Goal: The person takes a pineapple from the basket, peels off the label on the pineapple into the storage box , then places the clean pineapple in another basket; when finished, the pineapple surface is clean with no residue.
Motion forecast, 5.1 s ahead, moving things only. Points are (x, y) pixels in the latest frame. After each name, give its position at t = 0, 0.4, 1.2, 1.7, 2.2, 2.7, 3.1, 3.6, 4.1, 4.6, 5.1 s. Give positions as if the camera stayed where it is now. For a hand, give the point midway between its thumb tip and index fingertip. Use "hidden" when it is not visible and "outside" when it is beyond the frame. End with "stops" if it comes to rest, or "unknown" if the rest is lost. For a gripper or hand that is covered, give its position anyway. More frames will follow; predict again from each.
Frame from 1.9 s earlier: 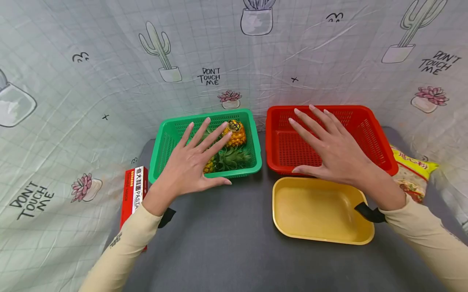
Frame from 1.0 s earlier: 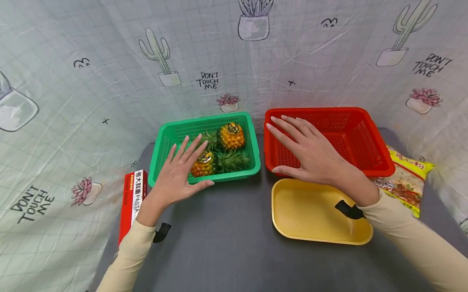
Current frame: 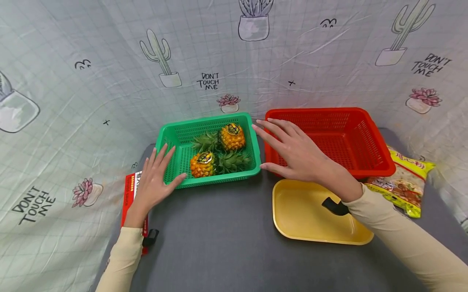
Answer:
left hand: (177, 162) (172, 162) (164, 165) stops
right hand: (256, 147) (253, 150) (241, 154) (233, 153) (225, 156) (219, 157) (216, 154) (210, 154) (208, 157) (204, 159) (197, 159)

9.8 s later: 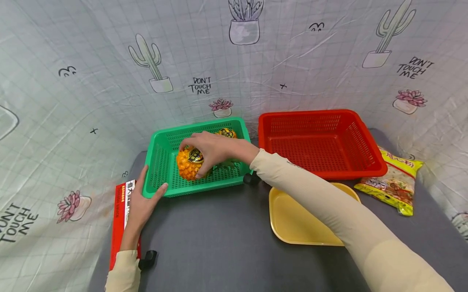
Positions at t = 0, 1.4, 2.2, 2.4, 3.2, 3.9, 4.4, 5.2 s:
small pineapple: (192, 164) (196, 172) (194, 184) (193, 188) (195, 198) (196, 207) (199, 211) (203, 214)
round black and gold label: (196, 156) (200, 165) (198, 176) (198, 180) (200, 190) (201, 199) (203, 204) (207, 208)
right hand: (186, 165) (190, 174) (188, 185) (187, 190) (189, 199) (191, 208) (194, 212) (198, 215)

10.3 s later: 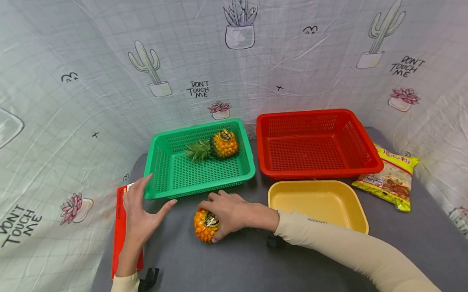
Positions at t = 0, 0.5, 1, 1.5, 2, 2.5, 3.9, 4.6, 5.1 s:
left hand: (160, 189) (174, 198) (186, 208) (194, 213) (202, 214) (205, 215) (209, 218) stops
right hand: (202, 228) (203, 228) (203, 228) (203, 226) (204, 225) (205, 222) (206, 217) (209, 215) (210, 213)

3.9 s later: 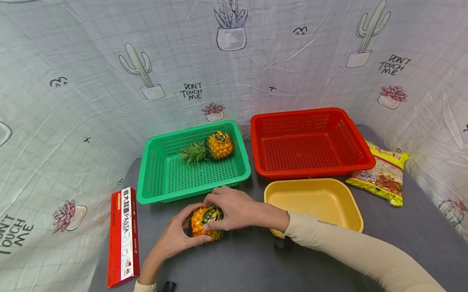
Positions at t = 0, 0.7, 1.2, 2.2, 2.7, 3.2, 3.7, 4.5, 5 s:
round black and gold label: (211, 216) (211, 217) (211, 217) (210, 217) (218, 210) (228, 204) (245, 199) (264, 197) (273, 199)
right hand: (203, 220) (206, 218) (207, 216) (208, 212) (216, 206) (227, 200) (245, 195) (265, 193) (273, 194)

